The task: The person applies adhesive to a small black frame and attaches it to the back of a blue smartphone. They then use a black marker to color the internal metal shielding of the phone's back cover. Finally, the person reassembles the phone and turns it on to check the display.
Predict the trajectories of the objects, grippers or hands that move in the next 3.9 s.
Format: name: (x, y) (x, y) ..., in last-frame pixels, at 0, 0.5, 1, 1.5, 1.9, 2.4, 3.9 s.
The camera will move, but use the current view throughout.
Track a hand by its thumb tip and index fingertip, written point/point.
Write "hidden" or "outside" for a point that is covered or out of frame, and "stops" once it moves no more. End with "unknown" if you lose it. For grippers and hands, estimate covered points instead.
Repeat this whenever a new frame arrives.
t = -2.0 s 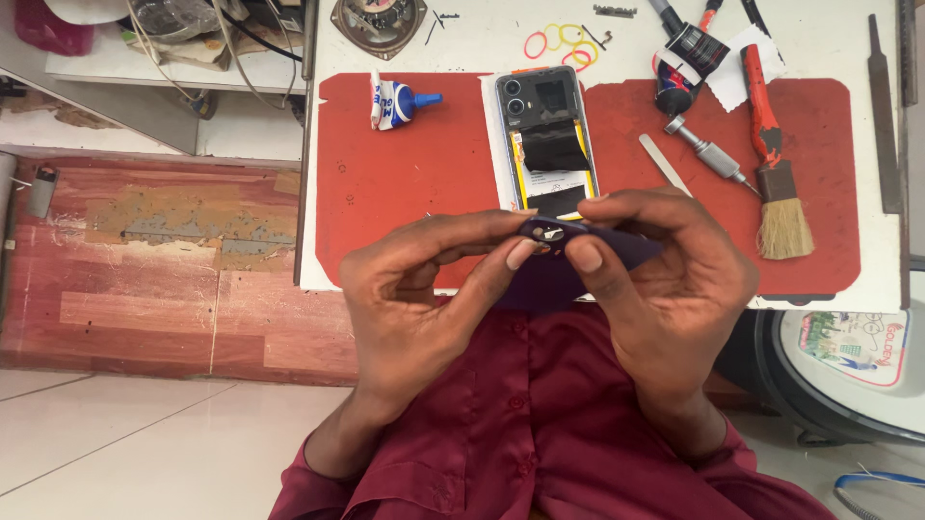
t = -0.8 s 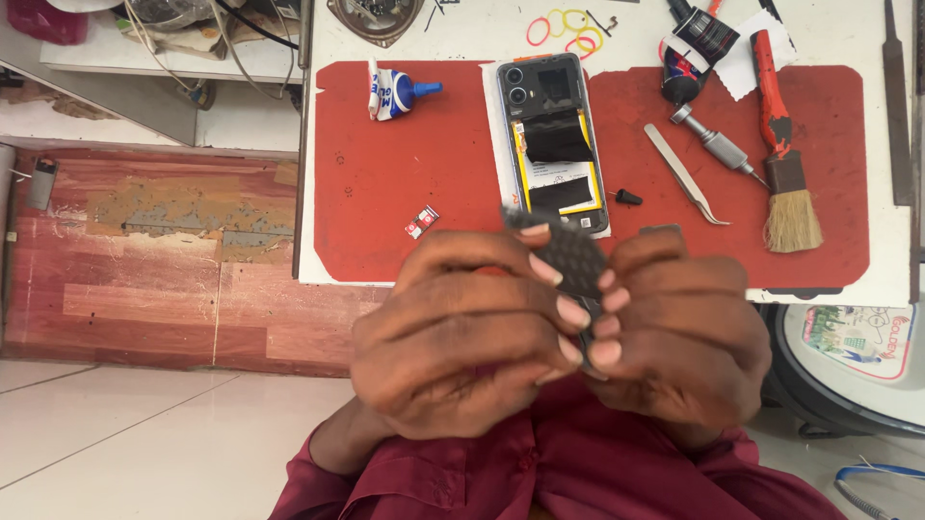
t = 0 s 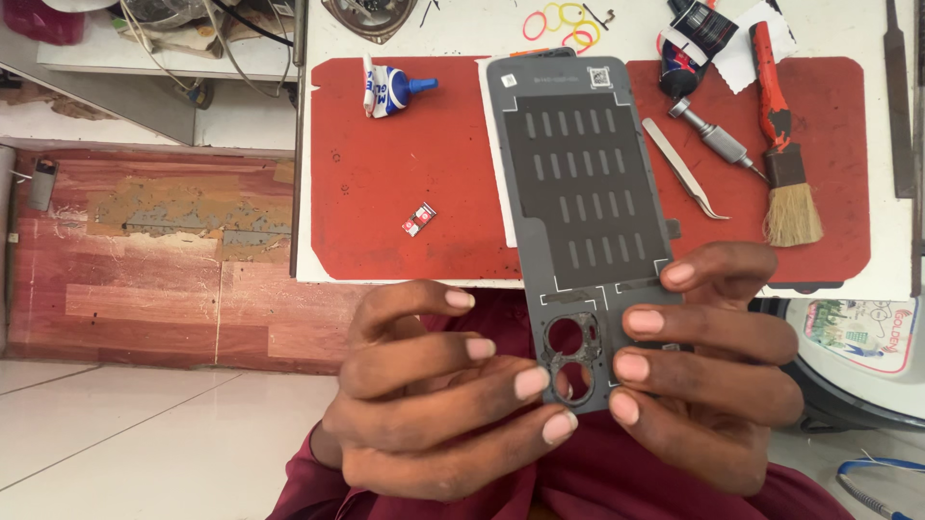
dark phone back cover: (582, 235) (614, 262) (590, 285) (566, 294) (561, 291) (545, 307) (400, 201)
black adhesive tube: (691, 45) (691, 45) (691, 45) (691, 45) (691, 45) (691, 45) (658, 171)
left hand: (560, 416)/(565, 438) (557, 397)/(556, 391) (557, 374)/(539, 379) (551, 351)/(546, 390) (570, 373)/(561, 364) (558, 327)/(547, 322) (350, 146)/(416, 100)
right hand: (610, 395)/(638, 420) (622, 387)/(633, 422) (578, 396)/(620, 433) (592, 367)/(612, 430) (602, 376)/(620, 429) (652, 351)/(684, 336) (742, 159)/(657, 141)

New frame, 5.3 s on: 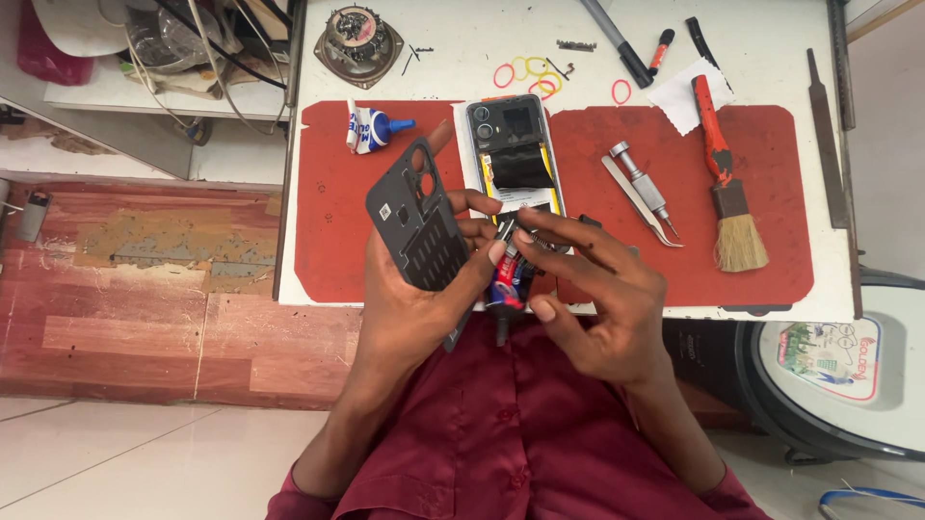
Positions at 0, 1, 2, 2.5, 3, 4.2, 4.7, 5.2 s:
dark phone back cover: (422, 243) (424, 275) (466, 265) (481, 270) (489, 277) (494, 276) stops
black adhesive tube: (512, 272) (529, 256) (604, 239) (564, 251) (570, 258) (532, 280) (535, 280) (544, 279)
left hand: (499, 248)/(452, 153) (509, 278)/(433, 178) (376, 248)/(460, 151) (394, 249)/(488, 166) (406, 265)/(494, 178) (431, 287)/(477, 181) (431, 283)/(486, 183) (434, 291)/(493, 186)
right hand: (533, 280)/(527, 239) (559, 267)/(542, 218) (594, 259)/(586, 194) (551, 270)/(546, 196) (563, 279)/(560, 202) (506, 275)/(523, 224) (511, 271)/(531, 222) (520, 268)/(539, 220)

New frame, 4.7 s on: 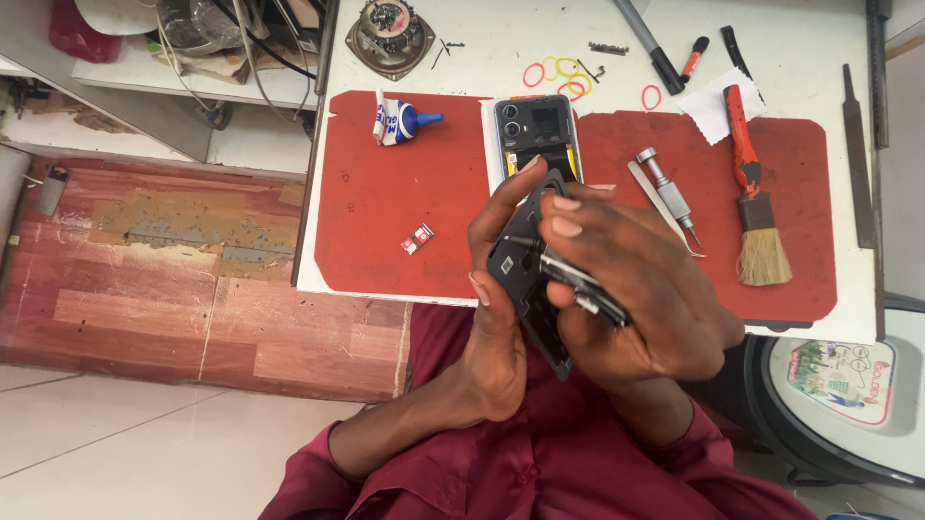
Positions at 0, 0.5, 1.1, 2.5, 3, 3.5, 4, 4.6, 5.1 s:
dark phone back cover: (530, 277) (532, 282) (536, 282) (550, 290) (545, 291) (515, 243) (594, 291) (546, 237) (543, 236)
black adhesive tube: (578, 282) (588, 281) (597, 268) (626, 235) (628, 232) (665, 239) (761, 179) (529, 304) (531, 302)
left hand: (467, 279)/(524, 181) (470, 287)/(530, 185) (469, 289)/(533, 176) (459, 307)/(524, 164) (456, 314)/(508, 164) (422, 328)/(405, 147) (484, 178)/(616, 165) (514, 184)/(583, 146) (508, 182)/(580, 134)
right hand: (551, 272)/(572, 223) (560, 269)/(581, 222) (571, 256)/(595, 214) (598, 215)/(626, 183) (616, 217)/(639, 182) (699, 250)/(663, 206) (798, 193)/(747, 177) (507, 288)/(508, 255) (506, 302)/(516, 253)

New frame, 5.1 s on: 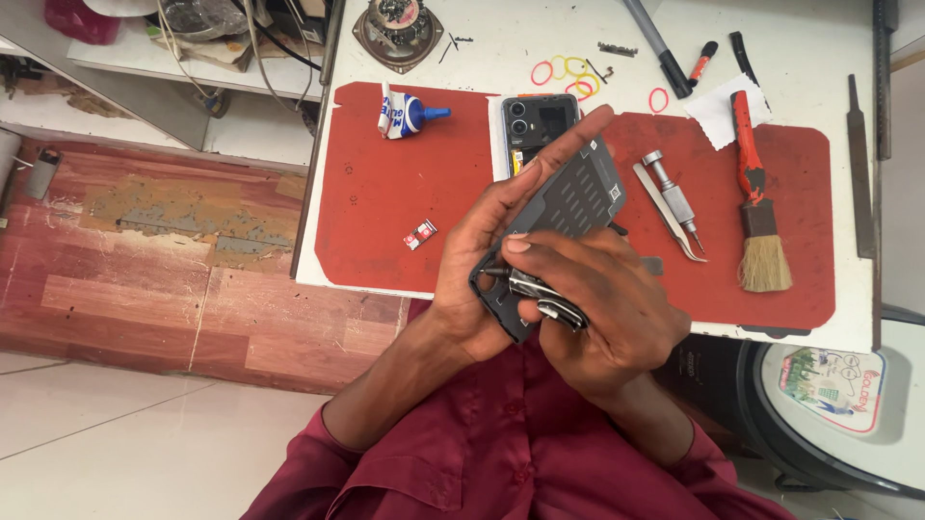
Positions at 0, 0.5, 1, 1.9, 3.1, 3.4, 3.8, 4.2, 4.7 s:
dark phone back cover: (554, 228) (555, 228) (554, 227) (548, 232) (546, 238) (552, 246) (558, 252) (557, 257) (551, 262)
black adhesive tube: (541, 293) (539, 300) (544, 289) (559, 275) (572, 266) (592, 253) (602, 253) (613, 244) (624, 239)
left hand: (521, 172)/(595, 127) (528, 166)/(593, 131) (527, 162)/(592, 127) (526, 168)/(588, 129) (512, 173)/(591, 133) (522, 165)/(599, 139) (525, 176)/(612, 144) (522, 190)/(598, 147) (514, 197)/(594, 164)
right hand: (516, 292)/(527, 243) (511, 298)/(525, 254) (520, 278)/(536, 237) (534, 258)/(551, 227) (547, 244)/(565, 217) (573, 218)/(588, 198) (575, 228)/(595, 206) (608, 212)/(612, 193) (611, 208)/(620, 190)

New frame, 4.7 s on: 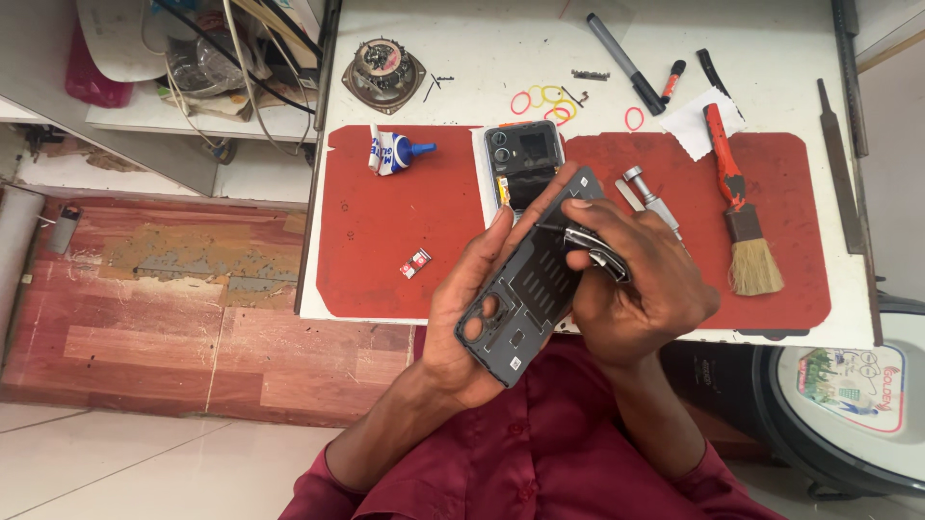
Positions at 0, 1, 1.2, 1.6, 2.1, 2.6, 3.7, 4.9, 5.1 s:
dark phone back cover: (529, 276) (527, 283) (528, 286) (528, 285) (529, 289) (530, 297) (529, 302) (533, 274) (533, 280)
black adhesive tube: (593, 250) (590, 259) (597, 252) (595, 252) (597, 253) (612, 240) (625, 220) (685, 195) (630, 228)
left hand: (488, 218)/(562, 182) (493, 223)/(570, 194) (495, 228)/(571, 202) (490, 237)/(561, 207) (491, 233)/(565, 197) (500, 246)/(559, 196) (501, 262)/(556, 201) (457, 235)/(503, 146) (461, 231)/(522, 163)
right hand: (578, 222)/(584, 205) (569, 230)/(584, 211) (575, 227)/(589, 205) (574, 229)/(590, 205) (573, 230)/(593, 209) (588, 219)/(608, 196) (605, 198)/(619, 179) (669, 205)/(664, 172) (605, 218)/(616, 177)

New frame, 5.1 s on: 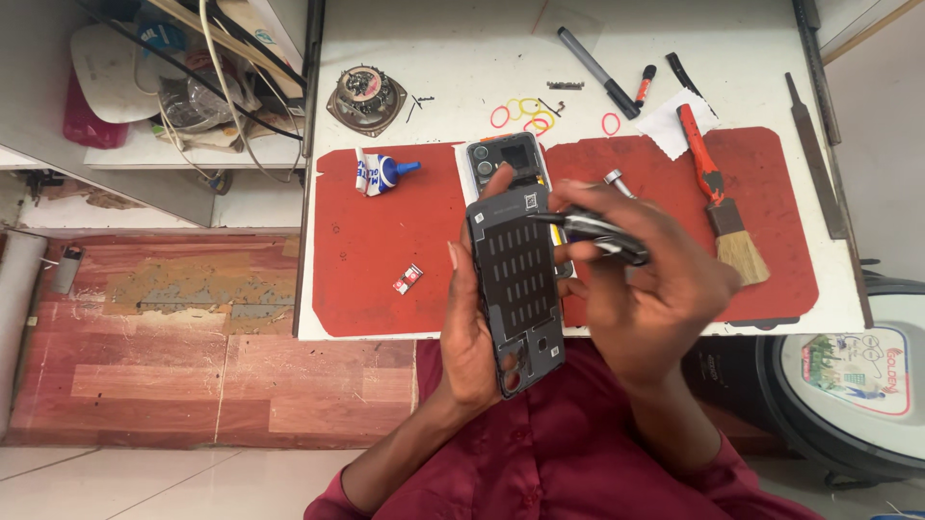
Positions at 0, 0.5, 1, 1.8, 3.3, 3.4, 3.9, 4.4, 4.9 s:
dark phone back cover: (516, 290) (521, 304) (525, 306) (525, 306) (534, 293) stops
black adhesive tube: (601, 234) (556, 248) (557, 250) (561, 255) (589, 239) (590, 239) (591, 231) (593, 223) (596, 223)
left hand: (441, 248)/(498, 178) (463, 264)/(507, 193) (472, 268)/(514, 207) (474, 266)/(526, 200) (485, 279)/(520, 194) (490, 277)/(521, 194) (491, 276)/(516, 194) (493, 293)/(517, 201) (491, 298)/(515, 199)
right hand: (577, 227)/(585, 186) (524, 231)/(542, 199) (533, 228)/(549, 205) (533, 233)/(553, 203) (566, 218)/(578, 193) (572, 217)/(579, 192) (583, 220)/(581, 188) (587, 213)/(587, 184) (596, 219)/(591, 177)

